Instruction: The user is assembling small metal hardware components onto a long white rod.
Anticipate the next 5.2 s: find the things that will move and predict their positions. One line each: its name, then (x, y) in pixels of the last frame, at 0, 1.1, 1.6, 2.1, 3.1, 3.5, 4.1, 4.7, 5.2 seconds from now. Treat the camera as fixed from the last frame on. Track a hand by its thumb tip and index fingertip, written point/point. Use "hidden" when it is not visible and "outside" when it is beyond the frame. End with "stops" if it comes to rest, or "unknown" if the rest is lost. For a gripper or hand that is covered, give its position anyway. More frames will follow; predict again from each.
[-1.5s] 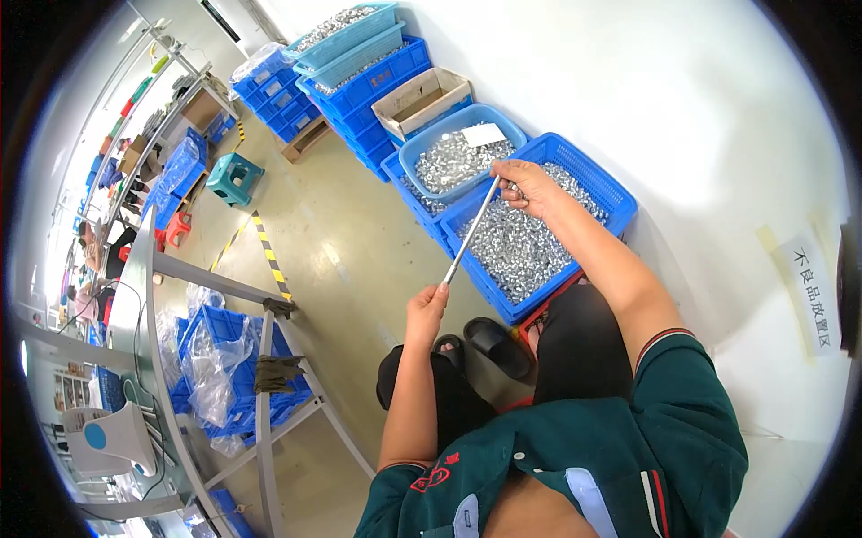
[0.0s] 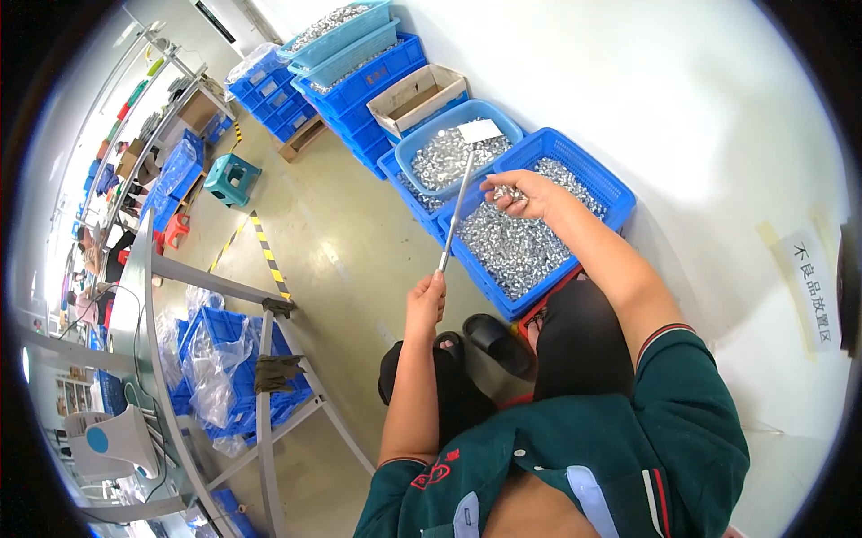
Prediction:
long white rod: (457, 214) (464, 226) (468, 229) (466, 229) (462, 229) (463, 229) (463, 228) (458, 220) (465, 230)
right hand: (489, 179)/(486, 188) (499, 166)/(493, 172) (498, 158)/(493, 172) (490, 163)/(488, 175) (497, 162)/(496, 173) (497, 164)/(493, 169) (481, 184)/(484, 187) (494, 162)/(492, 173) (495, 156)/(492, 168)

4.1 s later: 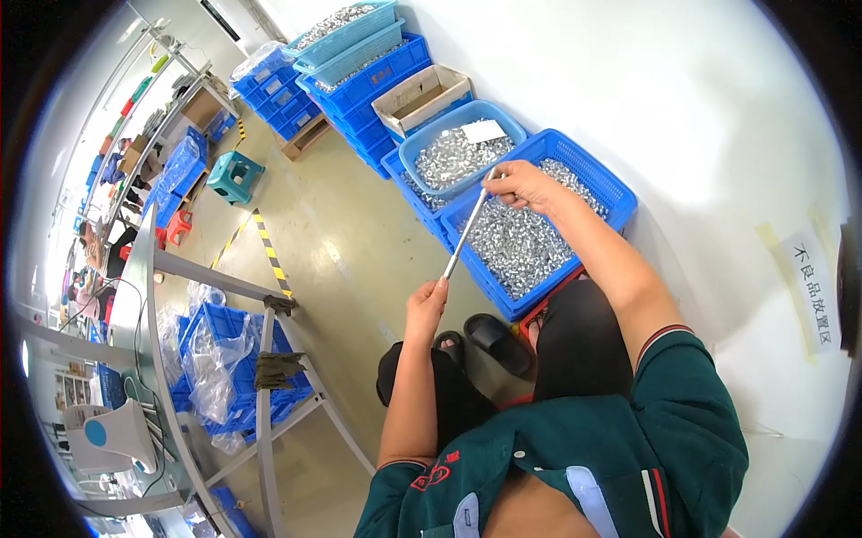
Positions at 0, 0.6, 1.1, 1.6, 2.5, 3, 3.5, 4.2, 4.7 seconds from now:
long white rod: (467, 226) (462, 219) (470, 229) (462, 219) (467, 225) (467, 227) (452, 217) (465, 225) (466, 224)
handful of small metal parts: (512, 196) (512, 183) (516, 183) (498, 209) (516, 178) (513, 190) (505, 192) (512, 184) (515, 188)
right hand: (486, 183)/(489, 186) (499, 162)/(497, 172) (501, 155)/(497, 168) (474, 200)/(474, 206) (501, 160)/(495, 165) (485, 174)/(487, 179) (491, 179)/(483, 185) (495, 162)/(492, 166) (489, 173)/(487, 175)

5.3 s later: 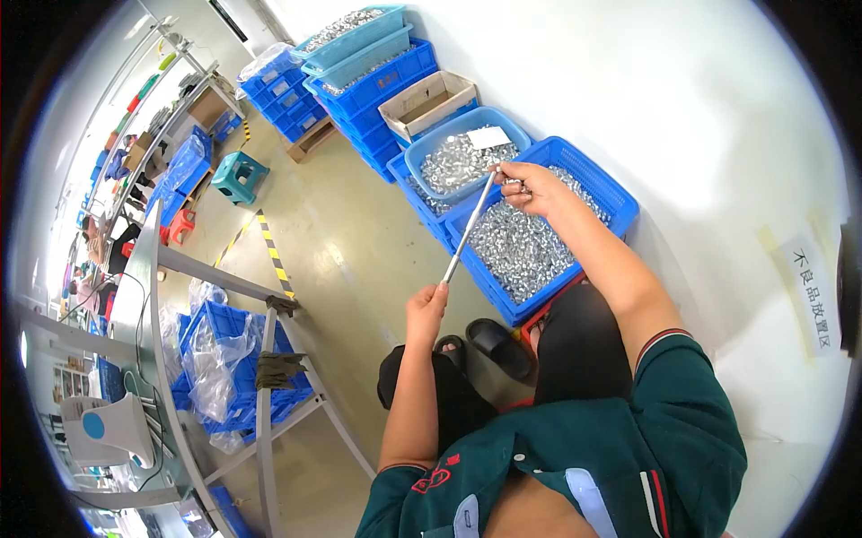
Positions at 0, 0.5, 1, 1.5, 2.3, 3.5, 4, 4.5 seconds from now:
long white rod: (470, 227) (468, 229) (453, 222) (457, 225) (471, 231) (457, 221) (472, 232) (471, 237)
handful of small metal parts: (516, 184) (517, 191) (489, 227) (512, 194) (518, 192) (515, 205) (519, 196) (522, 195)
right hand: (501, 167)/(492, 172) (495, 167)/(490, 173) (465, 210)/(467, 219) (498, 190)/(487, 188) (504, 168)/(500, 176) (493, 192)/(490, 196) (502, 168)/(496, 182) (497, 176)/(497, 184)

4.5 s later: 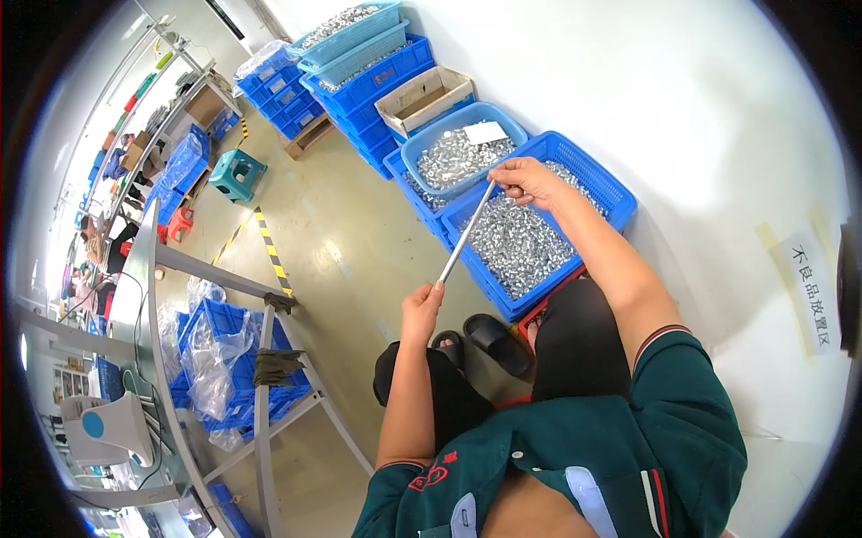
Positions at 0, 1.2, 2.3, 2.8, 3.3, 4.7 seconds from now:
long white rod: (467, 231) (469, 226) (453, 219) (467, 228) stops

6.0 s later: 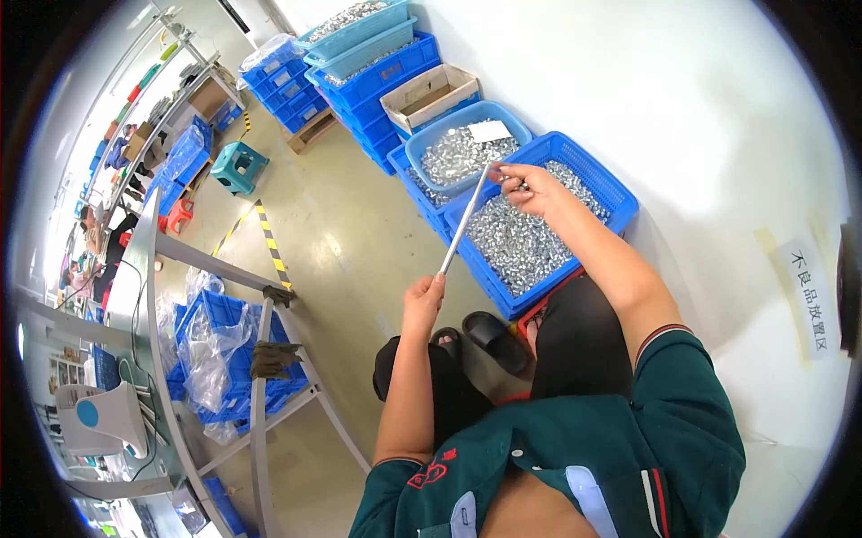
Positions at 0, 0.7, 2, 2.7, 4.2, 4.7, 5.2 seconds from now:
handful of small metal parts: (517, 183) (527, 177) (521, 177) (511, 197) (502, 203) (513, 185) (521, 185)
right hand: (502, 170)/(495, 166) (512, 161)/(502, 156) (505, 155)/(500, 169) (490, 189)/(486, 196) (479, 186)/(477, 197) (499, 167)/(496, 175) (499, 165)/(505, 171)

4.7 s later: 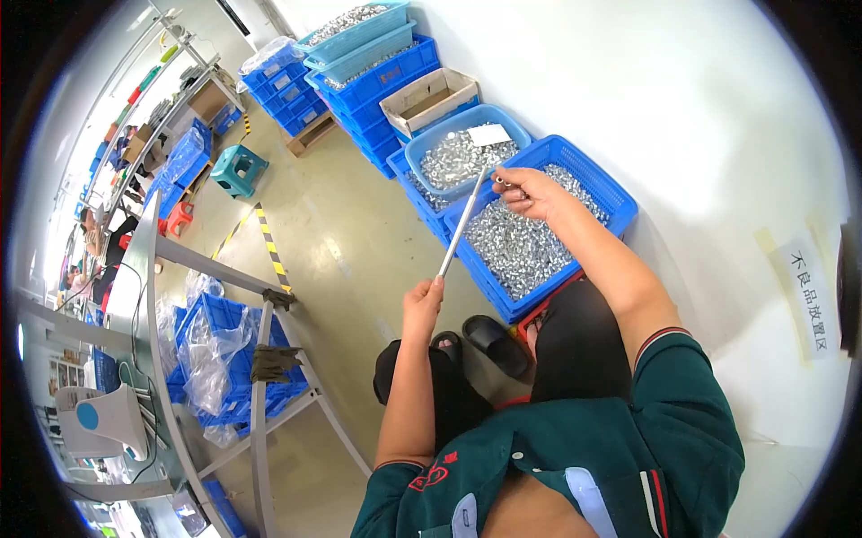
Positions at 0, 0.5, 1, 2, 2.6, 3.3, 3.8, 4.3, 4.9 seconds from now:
right hand: (500, 171)/(497, 179) (500, 169)/(506, 175) (495, 170)/(503, 176) (503, 168)/(502, 181) (497, 167)/(497, 178) (499, 189)/(492, 187) (505, 162)/(510, 174) (484, 187)/(492, 195) (502, 178)/(495, 186)

